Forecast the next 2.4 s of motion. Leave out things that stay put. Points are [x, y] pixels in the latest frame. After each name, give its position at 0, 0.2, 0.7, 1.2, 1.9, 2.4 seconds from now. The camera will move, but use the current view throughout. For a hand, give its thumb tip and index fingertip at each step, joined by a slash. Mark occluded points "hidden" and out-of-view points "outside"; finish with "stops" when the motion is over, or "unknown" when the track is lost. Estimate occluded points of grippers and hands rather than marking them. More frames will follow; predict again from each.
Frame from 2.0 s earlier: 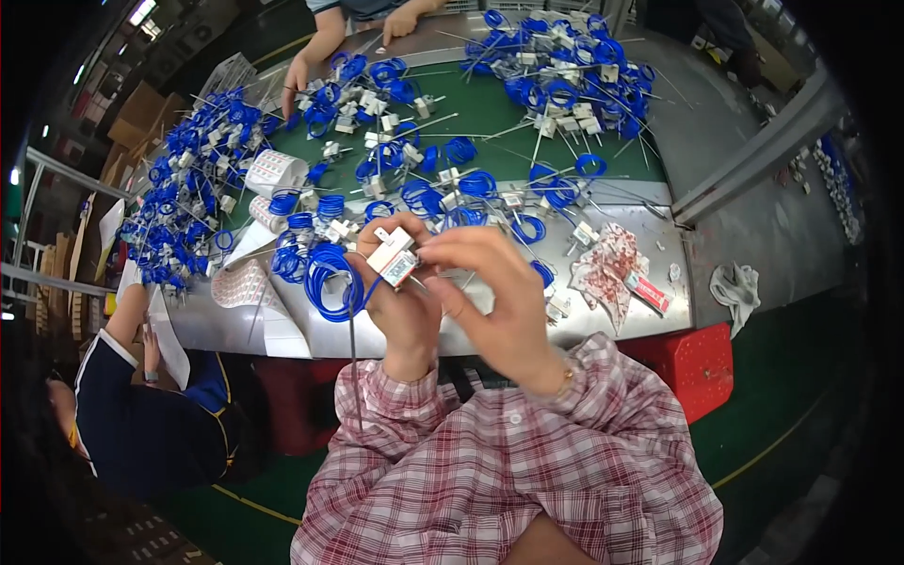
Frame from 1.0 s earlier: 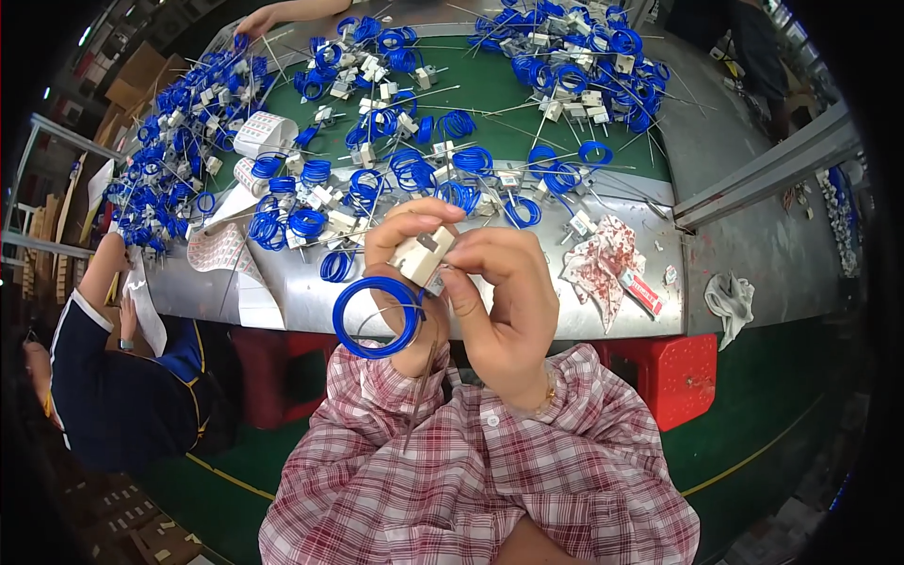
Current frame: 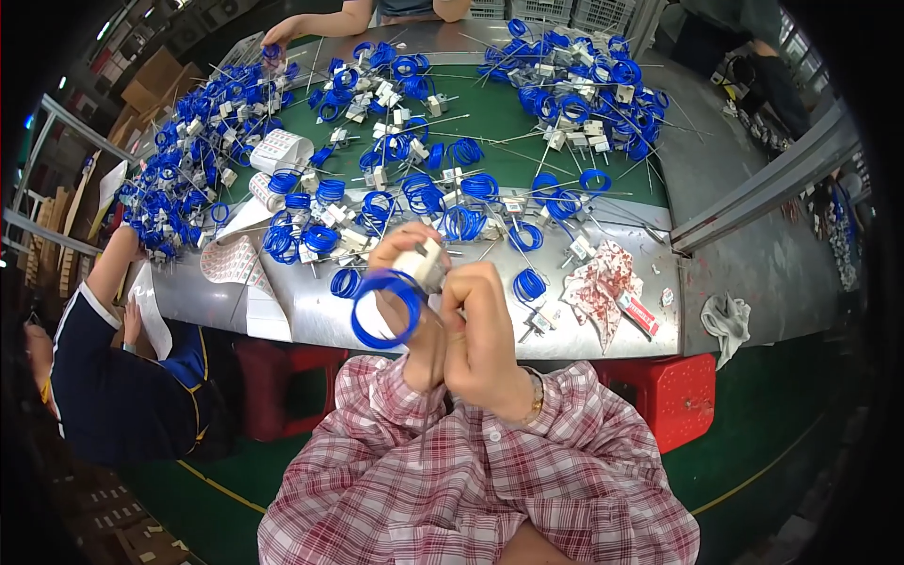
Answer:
thermostat with blue coiled tube: [415, 271] [285, 136] hidden hidden hidden hidden
left hand: [384, 273]/[415, 243] [296, 120]/[293, 108] [390, 78]/[378, 72] [499, 208]/[504, 197] [491, 213]/[498, 198] [728, 461]/[743, 470]
right hand: [454, 319]/[452, 304] [618, 282]/[617, 280] [671, 292]/[674, 291] [671, 298]/[675, 292] [657, 297]/[665, 290] [712, 373]/[713, 373]

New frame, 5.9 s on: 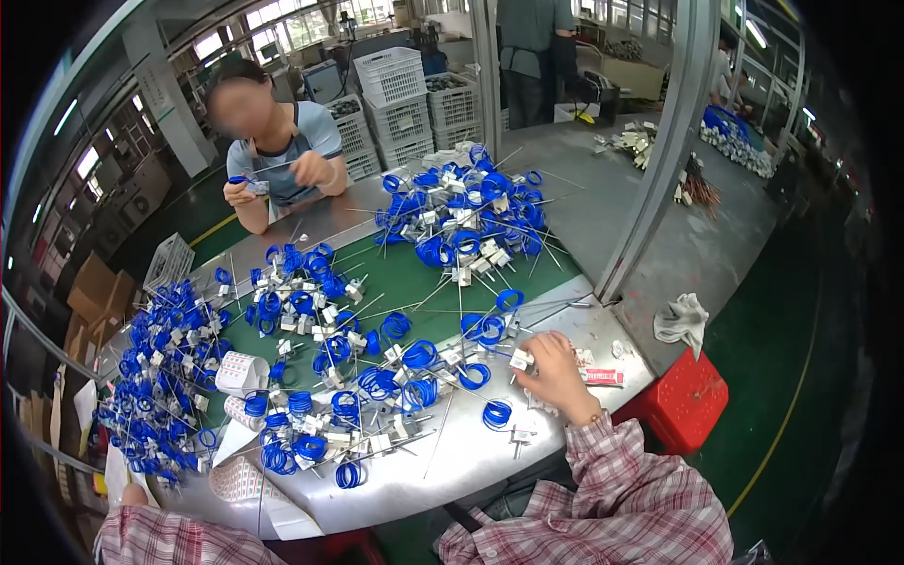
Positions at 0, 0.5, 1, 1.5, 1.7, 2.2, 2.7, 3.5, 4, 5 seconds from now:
thermostat with blue coiled tube: [521, 360] [561, 321] [407, 371] [375, 397] [376, 404] [375, 408] [375, 411] [381, 423] stops
left hand: outside outside [377, 412]/[381, 349] [334, 435]/[353, 367] [331, 439]/[357, 376] [328, 445]/[364, 391] [326, 446]/[365, 399] [302, 446]/[379, 413] [307, 446]/[384, 417] [317, 444]/[392, 416]
right hand: [519, 368]/[525, 345] [560, 341]/[563, 317] [411, 399]/[403, 375] [388, 418]/[375, 399] [386, 423]/[377, 402] [385, 426]/[379, 410] [384, 428]/[381, 417] [388, 435]/[379, 426] [387, 433]/[384, 427] [395, 430]/[395, 426]

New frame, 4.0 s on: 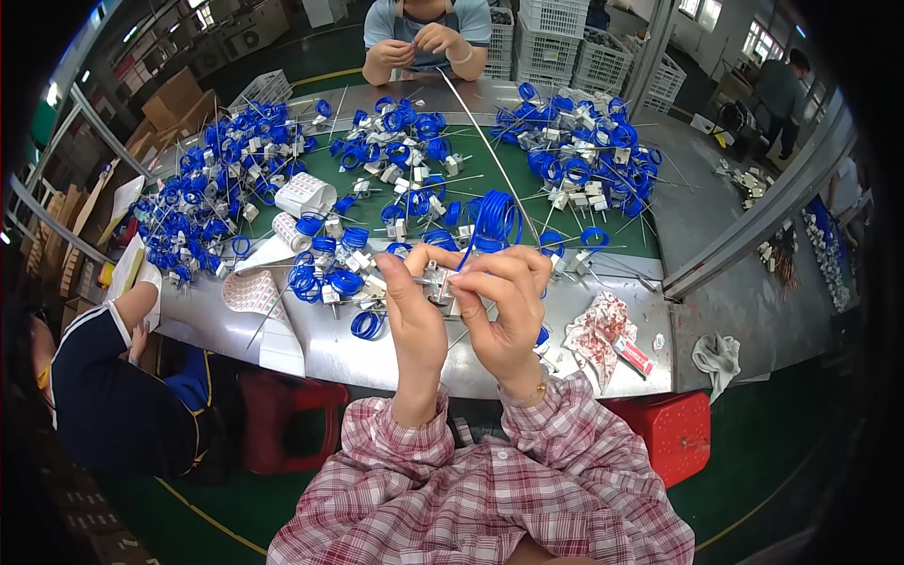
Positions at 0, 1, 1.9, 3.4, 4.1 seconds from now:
thermostat with blue coiled tube: [442, 281] [447, 283] [451, 283] [453, 284] [469, 282]
left hand: [372, 256]/[455, 271] [385, 258]/[462, 273] [393, 258]/[467, 272] [402, 264]/[465, 275] [412, 250]/[469, 269]
right hand: [452, 285]/[458, 275] [463, 285]/[469, 278] [466, 285]/[474, 276] [469, 286]/[472, 282] [484, 303]/[504, 294]

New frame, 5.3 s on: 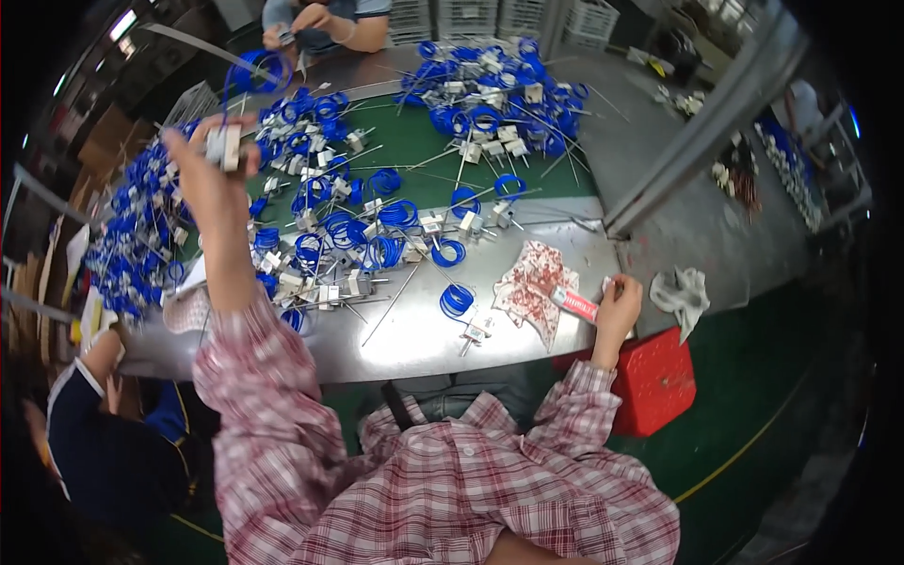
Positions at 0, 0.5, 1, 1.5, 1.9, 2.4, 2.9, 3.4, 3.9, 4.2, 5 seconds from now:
thermostat with blue coiled tube: [226, 143] [270, 124] hidden hidden hidden hidden hidden hidden hidden hidden hidden
thermostat with blue coiled tube: [501, 212] [501, 212] [503, 209] [437, 234] [397, 283] [370, 316] [257, 244] [261, 147] hidden hidden hidden
thermostat with blue coiled tube: [470, 220] [470, 220] [470, 220] [470, 220] [470, 220] [470, 220] [470, 220] [470, 220] [470, 220] [480, 184] [417, 293]
left hand: [173, 133]/[234, 120] [262, 112]/[268, 112] [284, 109]/[285, 105] [409, 247]/[433, 195] [397, 292]/[385, 222] [376, 332]/[363, 251] [245, 244]/[251, 208] [269, 158]/[261, 168] [429, 202]/[446, 188] [461, 212]/[470, 177] [434, 329]/[405, 250]
right hand: [613, 285]/[617, 280] [614, 283]/[616, 277] [501, 220]/[519, 207] [445, 258]/[463, 207] [433, 288]/[426, 265] [404, 318]/[407, 299] [552, 271]/[550, 268] [613, 276]/[616, 276] [617, 282]/[620, 275] [611, 272]/[615, 262] [432, 300]/[436, 279]

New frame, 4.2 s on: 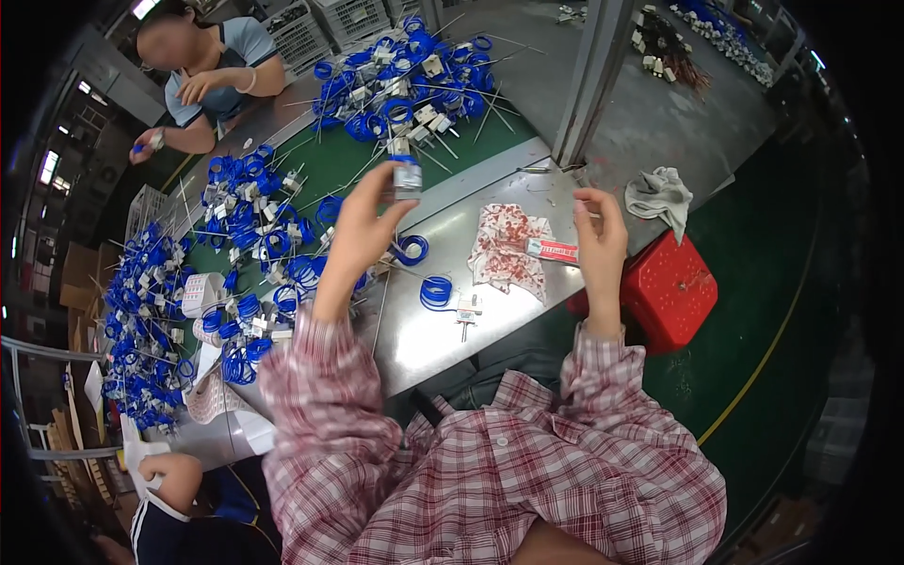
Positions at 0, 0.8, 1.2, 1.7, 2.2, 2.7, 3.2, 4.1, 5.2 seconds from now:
thermostat with blue coiled tube: [407, 177] [365, 311] [357, 317] [339, 318] [341, 325] [343, 328] [346, 326] [336, 330] [96, 329]
left hand: [402, 210]/[397, 174] [398, 337]/[347, 273] [393, 343]/[341, 277] [379, 338]/[327, 280] [364, 350]/[323, 281] [354, 352]/[332, 282] [365, 359]/[336, 284] [354, 360]/[325, 281] [106, 333]/[99, 329]
right hand: [572, 207]/[571, 195] [379, 312]/[371, 292] [371, 312]/[365, 296] [354, 312]/[349, 300] [346, 313]/[342, 296] [349, 326]/[347, 305] [349, 325]/[351, 304] [349, 319]/[347, 299] [460, 249]/[499, 240]

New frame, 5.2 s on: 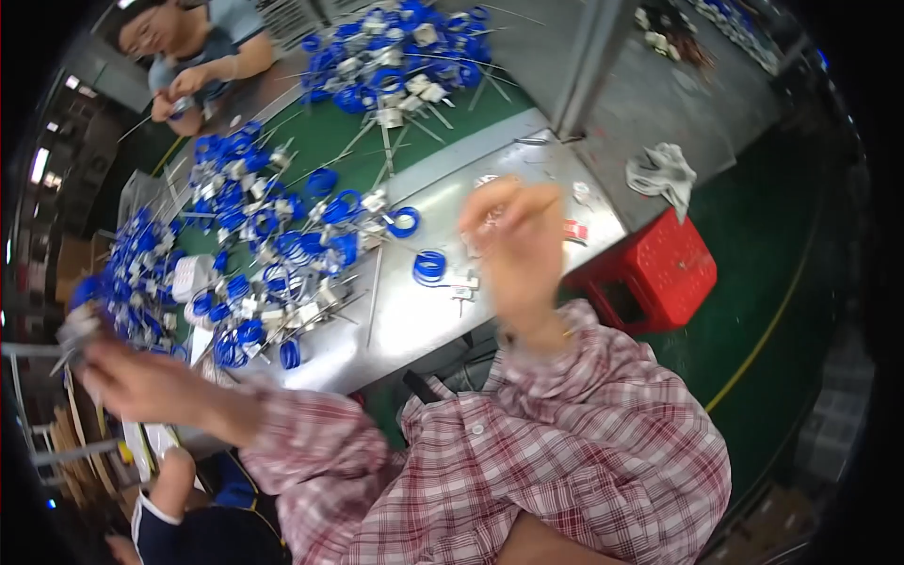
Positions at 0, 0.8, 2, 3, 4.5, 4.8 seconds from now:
thermostat with blue coiled tube: hidden hidden [385, 299] [400, 325] [470, 302] [476, 288]
left hand: [92, 330]/[86, 326] [354, 192]/[353, 179] [412, 315]/[404, 293] [539, 177]/[586, 162] [398, 334]/[461, 251] [400, 309]/[467, 237]
right hand: [462, 226]/[506, 218] [588, 189]/[592, 181] [475, 183]/[480, 152] [411, 320]/[418, 307] [492, 285]/[512, 279] [503, 286]/[551, 250]

